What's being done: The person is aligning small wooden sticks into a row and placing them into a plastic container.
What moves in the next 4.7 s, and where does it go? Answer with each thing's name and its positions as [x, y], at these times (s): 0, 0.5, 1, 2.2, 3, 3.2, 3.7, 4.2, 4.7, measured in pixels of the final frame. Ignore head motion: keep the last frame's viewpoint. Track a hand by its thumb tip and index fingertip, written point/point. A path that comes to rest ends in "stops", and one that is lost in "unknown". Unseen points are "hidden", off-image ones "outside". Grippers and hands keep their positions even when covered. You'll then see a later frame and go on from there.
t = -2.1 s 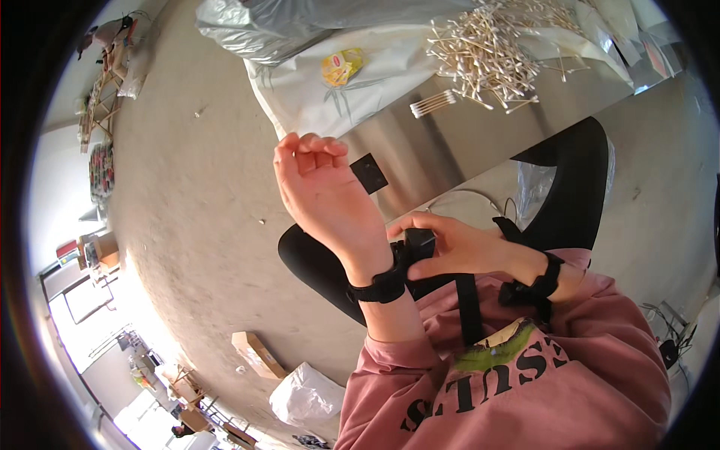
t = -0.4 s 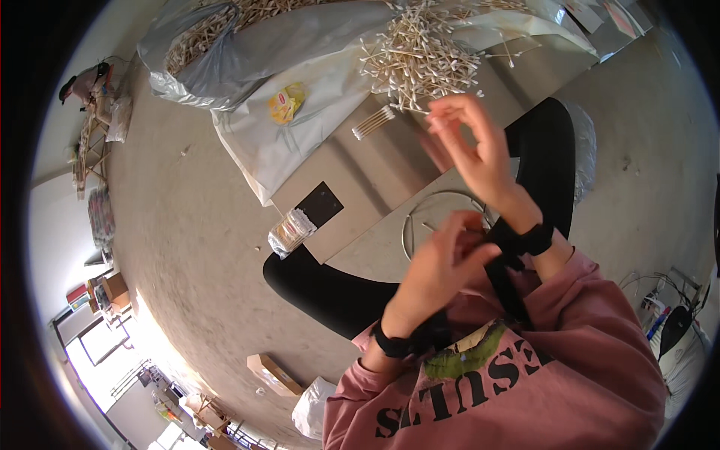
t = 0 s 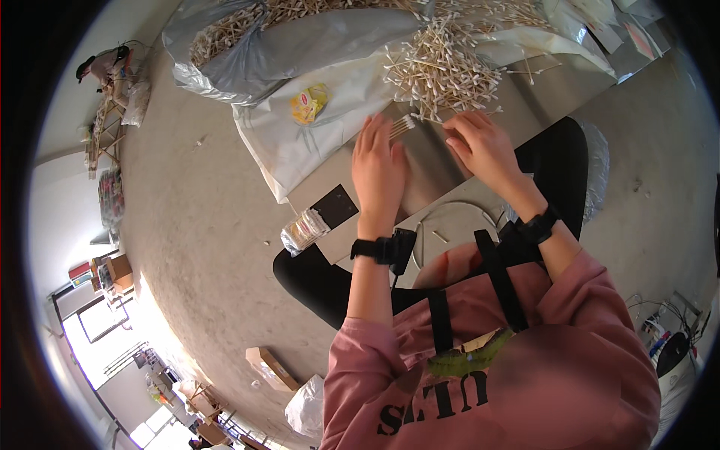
row of wooden cotton swabs: [396, 128] [399, 152] hidden [405, 160] [420, 160] [429, 159] [421, 156] [420, 162] [417, 161]
left hand: [394, 144]/[389, 122] [440, 184]/[406, 147] [442, 168]/[418, 138] [412, 173]/[409, 154] [419, 171]/[405, 151] [419, 169]/[415, 156] [413, 166]/[411, 161] [418, 168]/[416, 164] [421, 172]/[419, 166]
right hand: [454, 138]/[449, 126] [434, 152]/[423, 146] [440, 137]/[431, 131] [452, 137]/[446, 127] [439, 149]/[423, 135] [443, 162]/[431, 145] [449, 143]/[447, 141] [439, 151]/[432, 149] [434, 162]/[417, 154]

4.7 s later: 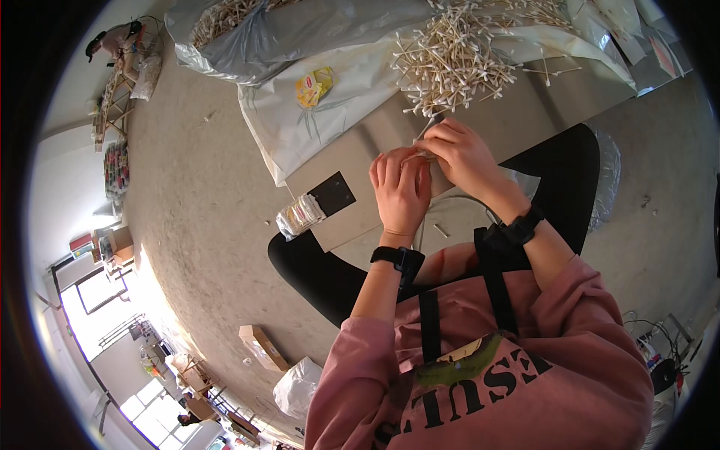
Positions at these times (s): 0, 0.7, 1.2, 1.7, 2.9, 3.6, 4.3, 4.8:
left hand: [425, 166]/[423, 159] [425, 165]/[422, 160] [423, 164]/[417, 160] [426, 164]/[418, 156] [413, 175]/[418, 162] [414, 171]/[420, 157] [438, 172]/[432, 139] [463, 180]/[443, 141]
right hand: [439, 157]/[422, 147] [437, 143]/[438, 139] [422, 148]/[422, 145] [469, 140]/[474, 132] [435, 141]/[433, 141] [457, 138]/[457, 131] [623, 227]/[624, 220] [456, 141]/[459, 134]

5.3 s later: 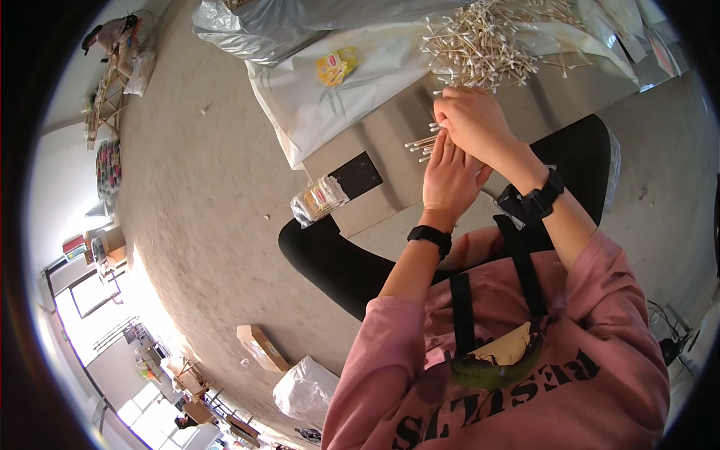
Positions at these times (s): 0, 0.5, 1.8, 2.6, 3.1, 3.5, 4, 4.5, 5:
row of wooden cotton swabs: [429, 143] [438, 141] [442, 146] [441, 137] [440, 138] [442, 147] [450, 143] [449, 144] hidden
left hand: [489, 166]/[473, 133] [492, 164]/[467, 120] [491, 167]/[441, 126] [375, 149]/[363, 128] [384, 137]/[370, 114] [398, 149]/[382, 124] [410, 182]/[353, 158] [470, 172]/[418, 132] unknown
right hand: [444, 119]/[447, 117] [552, 100]/[554, 98] [491, 103]/[476, 99] [489, 105]/[462, 96] [478, 107]/[451, 92] [482, 113]/[453, 101] [533, 85]/[511, 73] [485, 113]/[474, 103] [481, 131]/[472, 137]

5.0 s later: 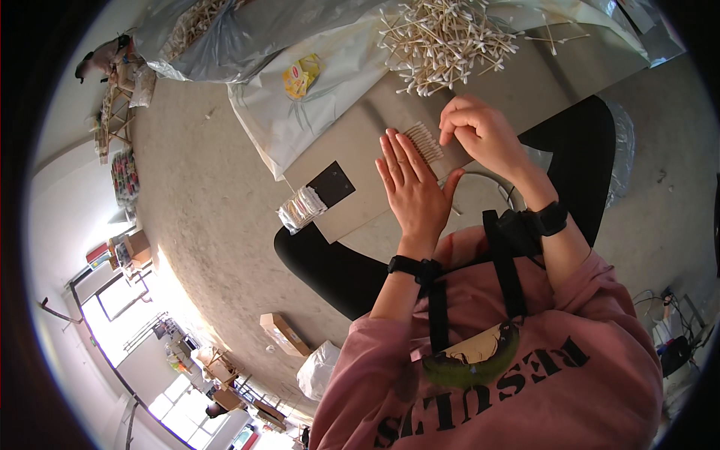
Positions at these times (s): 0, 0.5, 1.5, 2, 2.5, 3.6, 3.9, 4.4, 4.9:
row of wooden cotton swabs: hidden hidden hidden hidden hidden [408, 156] [393, 159] [359, 178] [358, 176]
right hand: [458, 125]/[447, 134] [456, 137]/[448, 149] [457, 129]/[443, 134] [456, 129]/[438, 129] [452, 129]/[434, 126] [400, 123]/[389, 95] [390, 130]/[367, 100] [364, 140]/[342, 116] [360, 139]/[341, 115]

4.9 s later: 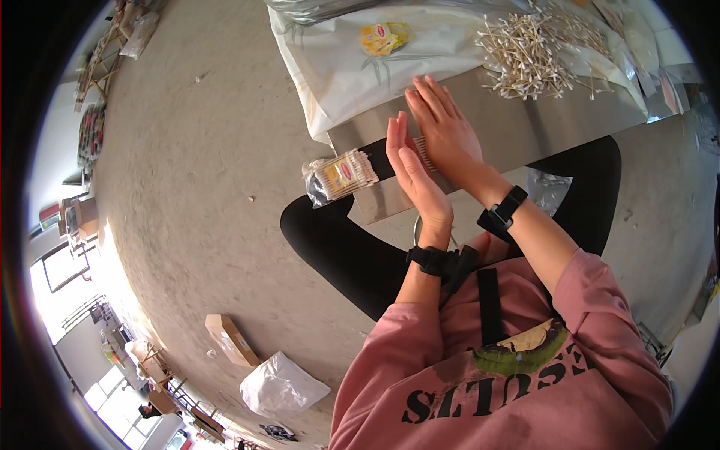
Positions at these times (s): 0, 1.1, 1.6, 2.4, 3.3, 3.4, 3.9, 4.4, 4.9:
row of wooden cotton swabs: [426, 153] [391, 158] [377, 162] hidden hidden hidden hidden hidden hidden
clear plastic swab packet with yellow label: [340, 177] [345, 173] [349, 173] [347, 174] [350, 174] [351, 174] [343, 178] [314, 225] [472, 166]
left hand: [394, 149]/[388, 120] [309, 159]/[322, 173] [318, 148]/[339, 169] [350, 178]/[319, 151] [353, 197]/[342, 155] [354, 193]/[344, 154] [349, 170]/[336, 154] [312, 211]/[301, 211] [471, 170]/[467, 156]
right hand: [421, 120]/[411, 90] [388, 125]/[373, 93] [375, 127]/[359, 98] [385, 112]/[369, 103] [375, 126]/[358, 115] [369, 128]/[354, 116] [382, 115]/[351, 117] [455, 197]/[435, 182] [504, 156]/[478, 145]

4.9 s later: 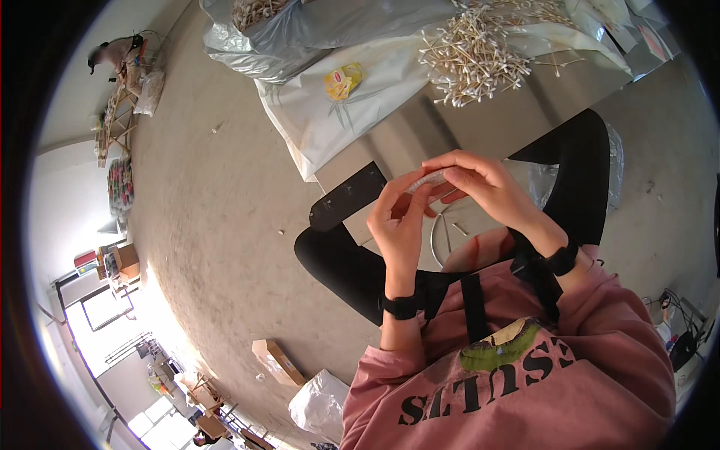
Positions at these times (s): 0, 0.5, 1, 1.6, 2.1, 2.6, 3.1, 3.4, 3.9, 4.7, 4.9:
clear plastic swab packet with yellow label: [428, 182] [435, 186] [434, 185] [430, 178] [430, 179] [428, 179] [427, 179] [427, 177] [437, 176] [438, 179] [443, 180]
right hand: [449, 168]/[427, 162] [441, 175]/[424, 174] [439, 173]/[426, 167] [439, 171]/[430, 162] [438, 169]/[426, 164] [442, 171]/[438, 169] [440, 170]/[436, 171] [439, 168]/[430, 168] [446, 172]/[438, 166] [450, 169]/[445, 169] [448, 172]/[449, 172]

